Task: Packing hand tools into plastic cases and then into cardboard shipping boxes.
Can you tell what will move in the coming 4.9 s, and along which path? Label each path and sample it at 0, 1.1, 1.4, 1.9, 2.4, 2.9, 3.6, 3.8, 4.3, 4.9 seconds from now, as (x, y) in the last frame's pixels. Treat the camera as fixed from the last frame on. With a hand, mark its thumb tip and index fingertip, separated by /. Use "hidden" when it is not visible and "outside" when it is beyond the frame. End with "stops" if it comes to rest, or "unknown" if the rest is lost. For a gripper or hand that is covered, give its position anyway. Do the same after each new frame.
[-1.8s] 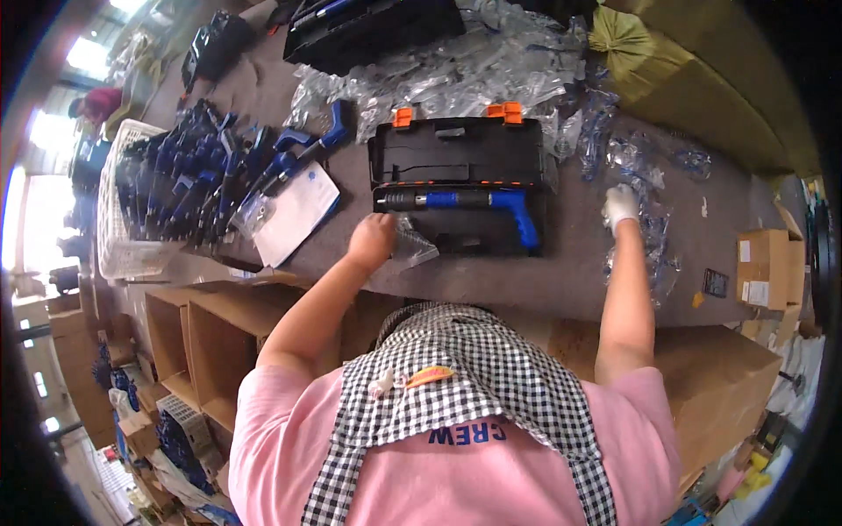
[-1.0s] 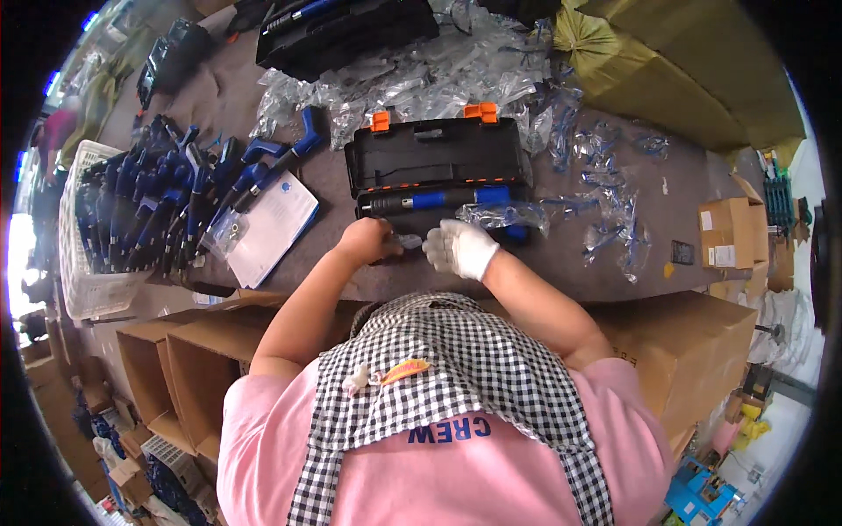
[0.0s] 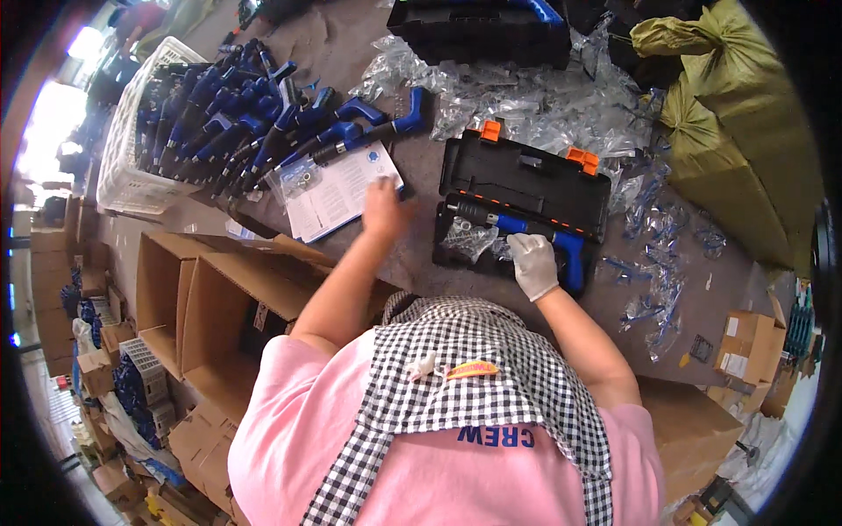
white instruction sheet with blue edge: (339, 191) (339, 191) (339, 191) (338, 190) (339, 192) (339, 192) (319, 179) (319, 179) (337, 193) (334, 189)
left hand: (408, 202)/(396, 180) (385, 203)/(374, 180) (382, 204)/(376, 187) (368, 195)/(366, 194) (380, 207)/(370, 202) (379, 210)/(372, 190) (353, 484)/(473, 488) (336, 496)/(454, 484) (393, 209)/(376, 203) (343, 205)/(339, 208)
right hand: (512, 254)/(511, 239) (534, 266)/(527, 251) (532, 263)/(525, 251) (534, 281)/(536, 250) (561, 272)/(569, 238) (560, 267)/(564, 239) (557, 262)/(559, 239) (554, 259)/(553, 238) (543, 255)/(544, 235) (534, 257)/(535, 240)

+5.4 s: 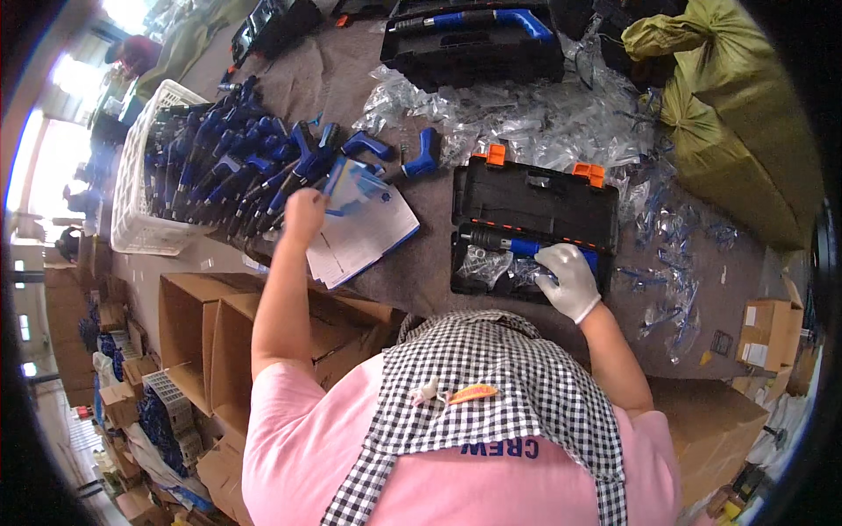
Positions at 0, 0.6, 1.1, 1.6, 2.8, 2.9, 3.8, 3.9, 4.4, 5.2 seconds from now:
black plastic tool case with orange latches: (533, 233) (533, 233) (533, 233) (535, 236) (549, 273) (548, 271) (542, 268) (543, 268) (543, 270) (532, 264)
white instruction sheet with blue edge: (350, 191) (526, 226) (535, 234) (535, 228) hidden hidden hidden hidden hidden hidden
left hand: (324, 197)/(323, 200) (541, 273)/(539, 263) (516, 242)/(523, 217) (477, 154)/(463, 145) (489, 286)/(487, 245) (483, 287)/(482, 247) (480, 287)/(479, 249) (481, 287)/(481, 248) (478, 295)/(485, 246) (469, 286)/(484, 249)
right hand: (542, 277)/(542, 260) (569, 234)/(589, 218) (592, 245)/(616, 212) (553, 265)/(552, 257) (526, 322)/(532, 294) (513, 314)/(520, 288) (503, 293)/(503, 274) (504, 291)/(503, 273) (535, 319)/(531, 295) (573, 297)/(563, 264)

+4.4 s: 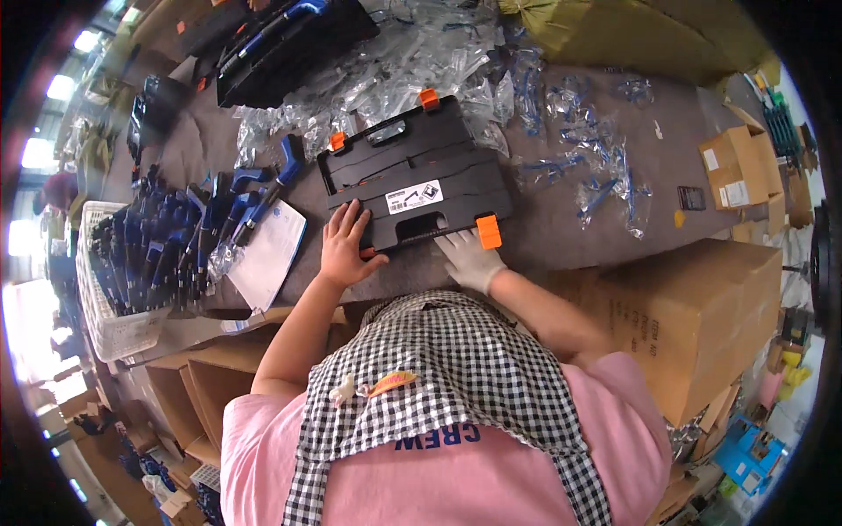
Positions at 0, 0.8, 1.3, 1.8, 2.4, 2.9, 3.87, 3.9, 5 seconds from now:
black plastic tool case with orange latches: (425, 205) (411, 205) (407, 212) (421, 323) (449, 327) (395, 388) (290, 401) (296, 394) hidden
black plastic tool case with orange latches: (397, 149) (397, 149) (397, 149) (397, 149) (397, 149) (397, 149) (397, 149) (397, 149) (406, 181)
left hand: (384, 258)/(366, 211) (377, 254)/(372, 215) (427, 222)/(414, 208) (362, 322)/(360, 250) (372, 336)/(359, 301) (415, 303)/(397, 278) (321, 389)/(319, 390) (330, 384)/(327, 384) (322, 206)/(307, 189)
right hand: (455, 257)/(440, 236) (482, 218)/(454, 191) (487, 220)/(462, 176) (522, 255)/(492, 216) (524, 257)/(505, 228) (494, 284)/(466, 266) (282, 326)/(262, 324) (285, 324)/(266, 321) (489, 201)/(498, 166)

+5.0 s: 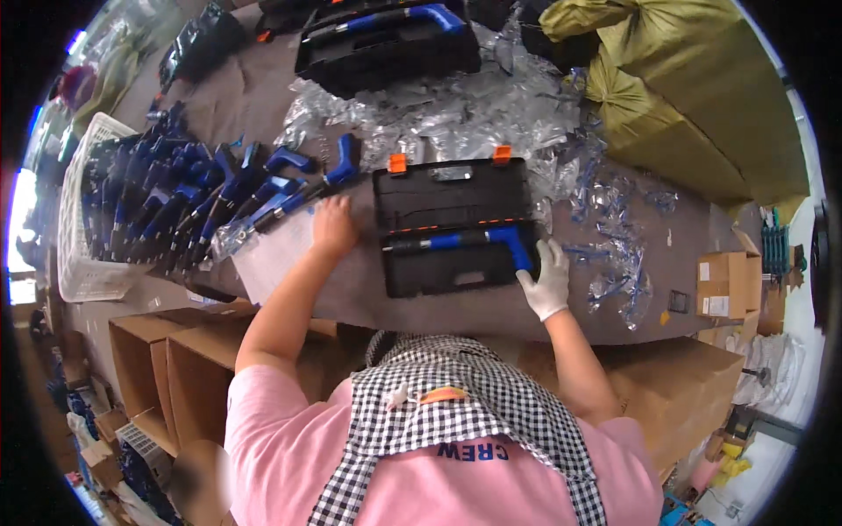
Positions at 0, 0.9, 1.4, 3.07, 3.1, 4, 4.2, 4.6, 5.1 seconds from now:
small clear bag of metal parts: hidden (397, 144) (422, 276) (402, 280) stops
bagged blue safety glasses: (585, 252) (585, 252) (577, 246) (453, 275) (453, 275) (461, 279) (465, 279) (456, 279) (455, 276)
left hand: (359, 223)/(348, 199) (398, 159)/(382, 149) (410, 290)/(431, 284) (448, 305)/(454, 289) (449, 302)/(453, 285) (445, 283)/(440, 287) (445, 282)/(443, 282) (439, 293)/(435, 290) (340, 253)/(325, 225)
right hand: (524, 270)/(542, 242) (517, 278)/(530, 258) (566, 232)/(561, 249) (477, 290)/(465, 282) (476, 290)/(465, 281) (477, 294)/(461, 286) (481, 293)/(468, 283) (481, 290)/(470, 285) (500, 291)/(491, 282)

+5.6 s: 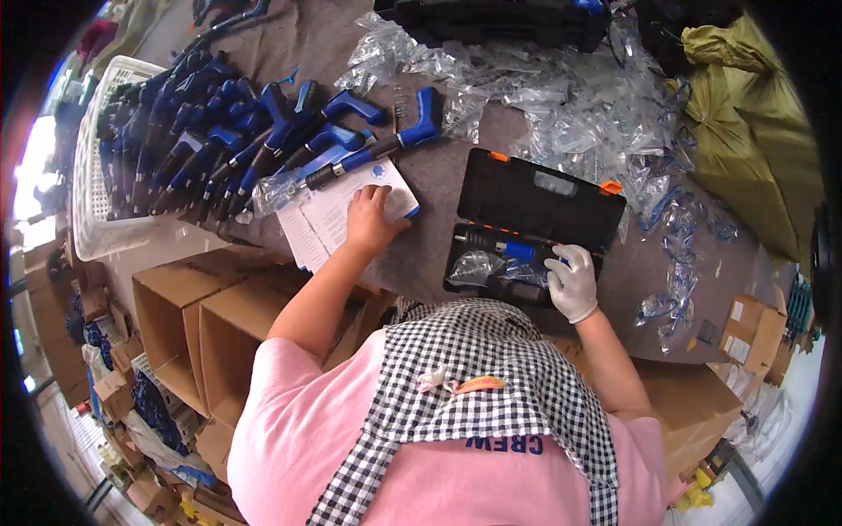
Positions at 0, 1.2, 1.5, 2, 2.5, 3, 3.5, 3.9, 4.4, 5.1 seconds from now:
black plastic tool case with orange latches: (533, 230) (533, 230) (533, 230) (533, 230) (533, 230) (554, 268) (537, 274) (552, 291) (547, 292) (406, 507)
white instruction sheet with blue edge: (347, 213) (346, 211) (429, 228) (528, 234) (533, 233) (519, 250) hidden hidden hidden hidden
left hand: (400, 220)/(389, 189) (392, 207)/(387, 196) (468, 275)/(481, 256) (530, 243)/(539, 211) (526, 235)/(536, 206) (506, 225)/(498, 198) (468, 289)/(463, 276) (469, 294)/(488, 248) (460, 279)/(488, 245) (438, 410)/(429, 404)
right hand: (555, 274)/(551, 263) (537, 273)/(535, 267) (520, 227)/(517, 222) (566, 239)/(571, 236) (538, 289)/(532, 271) (538, 273)/(534, 259) (555, 347)/(560, 329) (558, 315)/(560, 265) (567, 297)/(560, 265) (609, 295)/(617, 278)

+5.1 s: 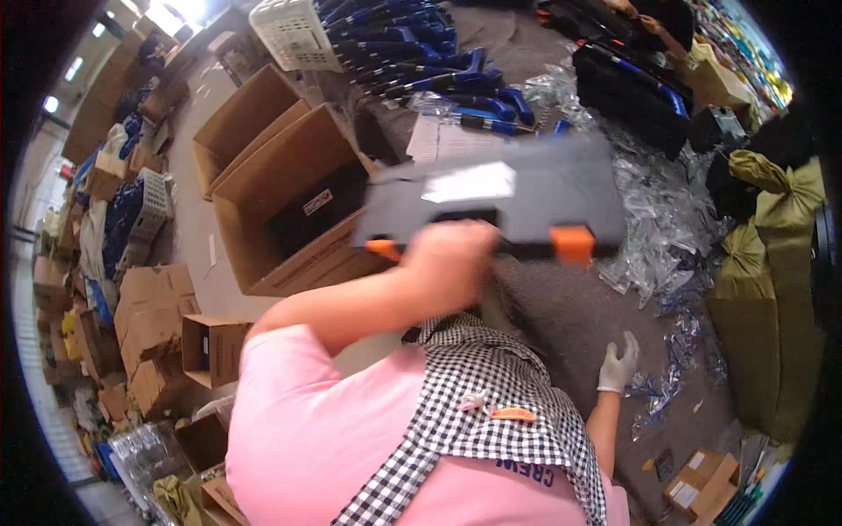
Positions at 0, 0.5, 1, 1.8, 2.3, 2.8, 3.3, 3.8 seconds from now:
black plastic tool case with orange latches: (489, 200) (320, 218) (346, 223) (335, 199) (336, 183) (336, 183) hidden hidden
black plastic tool case with orange latches: (634, 95) (634, 95) (634, 95) (628, 92) (634, 95) (611, 81) (643, 74) (654, 74)
left hand: (482, 263)/(482, 249) (325, 241)/(321, 235) (347, 274)/(347, 268) (356, 284)/(359, 284) (342, 250)/(342, 247) (322, 194)/(309, 199) (585, 109)/(602, 73) (629, 116)/(630, 99)
right hand: (614, 346)/(627, 334) (563, 305)/(562, 294) (555, 287)/(556, 281) (660, 105)/(654, 123) (660, 113)/(655, 120) (619, 111)/(612, 111) (641, 103)/(638, 102) (636, 130)/(630, 130)

